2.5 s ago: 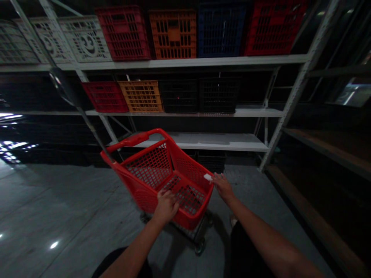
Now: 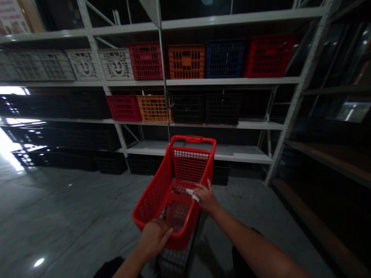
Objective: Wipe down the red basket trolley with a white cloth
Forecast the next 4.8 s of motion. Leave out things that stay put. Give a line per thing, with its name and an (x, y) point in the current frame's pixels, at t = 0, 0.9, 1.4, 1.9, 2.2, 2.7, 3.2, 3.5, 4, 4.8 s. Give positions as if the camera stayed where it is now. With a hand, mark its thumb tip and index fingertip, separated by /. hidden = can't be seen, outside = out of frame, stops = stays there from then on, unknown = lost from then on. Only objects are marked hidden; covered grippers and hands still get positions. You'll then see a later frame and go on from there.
white cloth: (193, 194) (200, 174) (191, 180) (209, 160) (216, 159) (218, 158) (218, 170) (210, 180) (229, 158) (218, 160)
left hand: (172, 228)/(167, 236) (164, 218)/(163, 222) (168, 217)/(163, 220) (156, 218)/(149, 222) (148, 217)/(143, 221) (176, 181)/(175, 186) (193, 179)/(188, 185) (193, 179)/(188, 185) (191, 181)/(186, 188) (169, 186)/(165, 194)
right hand: (193, 199)/(190, 197) (199, 179)/(194, 174) (196, 185)/(189, 185) (213, 168)/(206, 163) (223, 161)/(216, 157) (219, 171)/(212, 164) (223, 167)/(223, 163) (214, 177)/(213, 177) (232, 153)/(231, 156) (221, 159)/(219, 160)

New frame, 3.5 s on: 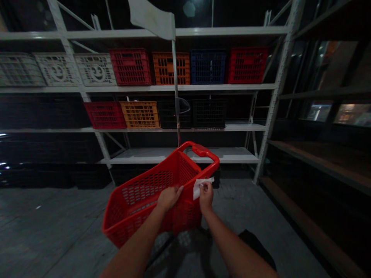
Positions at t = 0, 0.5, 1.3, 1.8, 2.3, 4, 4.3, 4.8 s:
white cloth: (201, 186) (218, 162) (206, 165) (198, 170) (203, 185) (174, 178) (175, 178) (187, 167)
left hand: (183, 187)/(179, 194) (181, 190)/(177, 197) (157, 197)/(154, 207) (191, 204)/(189, 191) (199, 200)/(192, 188) unknown
right hand: (204, 183)/(203, 183) (220, 157)/(220, 159) (209, 164)/(208, 165) (198, 173)/(198, 175) (201, 184)/(200, 186) (177, 179)/(174, 179) (176, 184)/(170, 183) (194, 168)/(193, 162)

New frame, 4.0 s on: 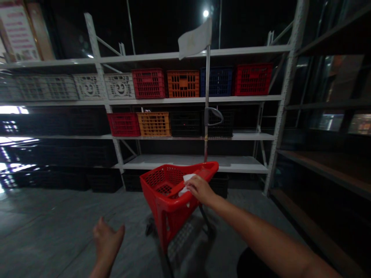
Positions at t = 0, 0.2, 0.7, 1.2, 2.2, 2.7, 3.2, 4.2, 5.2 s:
white cloth: (187, 183) (188, 182) (198, 173) (197, 176) (200, 181) (195, 179) (190, 178) (192, 181) (201, 189)
right hand: (189, 184)/(187, 183) (189, 188)/(184, 187) (205, 174)/(203, 168) (197, 179)/(192, 175) (191, 177)/(193, 180) (189, 177)/(190, 181) (190, 182)/(189, 185) (186, 192)/(180, 187) (198, 186)/(201, 189)

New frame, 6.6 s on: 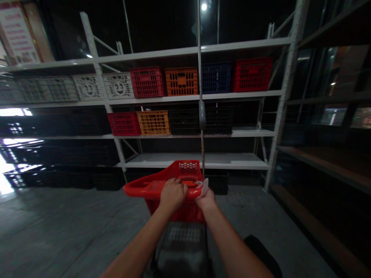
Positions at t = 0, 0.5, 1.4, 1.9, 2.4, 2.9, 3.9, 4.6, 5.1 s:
red basket trolley: (174, 195) (174, 198) (178, 199) (183, 197) (182, 198) (181, 198) (180, 198) (185, 197) (195, 201)
white cloth: (203, 188) (202, 176) (198, 146) (193, 178) (187, 143) (188, 169) (172, 160) (199, 190) (194, 198)
left hand: (186, 185)/(183, 190) (178, 189)/(178, 191) (167, 190)/(171, 188) (166, 189)/(171, 187) (165, 189)/(170, 187) (164, 190)/(169, 188) (169, 192)/(169, 194) (170, 196)/(163, 203) (162, 194)/(158, 201)

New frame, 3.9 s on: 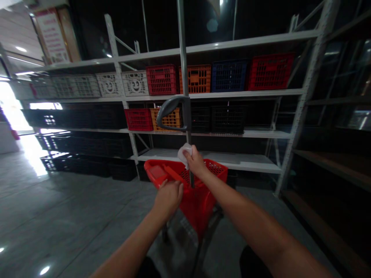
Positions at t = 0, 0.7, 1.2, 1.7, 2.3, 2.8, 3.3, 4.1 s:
red basket trolley: (191, 192) (196, 192) (205, 196) (202, 202) (197, 199) (199, 198) (203, 197) (204, 198)
white cloth: (185, 154) (208, 186) (203, 193) (177, 181) (180, 175) (180, 173) (181, 193) (194, 193)
left hand: (181, 184)/(181, 187) (181, 189)/(175, 195) (174, 186)/(170, 192) (165, 187)/(161, 192) (163, 191)/(160, 195) (167, 188)/(163, 193) (171, 184)/(166, 189) (168, 182)/(164, 187)
right hand: (184, 153)/(186, 153) (211, 190)/(206, 182) (208, 193)/(199, 188) (183, 181)/(174, 180) (184, 175)/(176, 174) (184, 177)/(178, 175) (187, 202)/(181, 189) (198, 201)/(193, 189)

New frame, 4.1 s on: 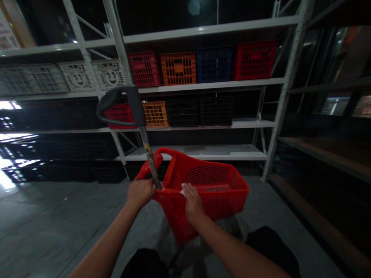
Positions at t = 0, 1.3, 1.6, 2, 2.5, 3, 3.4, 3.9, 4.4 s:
white cloth: (184, 189) (200, 217) (190, 238) (181, 247) (181, 252) (180, 246) (184, 237) (187, 242) (190, 240)
left hand: (155, 182)/(151, 186) (192, 229)/(184, 205) (190, 245)/(193, 237) (177, 252)/(182, 243) (176, 257)/(181, 251) (179, 250)/(180, 247) (191, 249)/(187, 238) (180, 237)/(172, 241) (179, 247)/(185, 223)
right hand: (188, 197)/(183, 185) (210, 216)/(205, 210) (205, 229)/(199, 224) (197, 167)/(198, 168) (191, 167)/(192, 168) (190, 176)/(189, 175) (187, 245)/(186, 231) (205, 216)/(206, 229) (194, 233)/(191, 233)

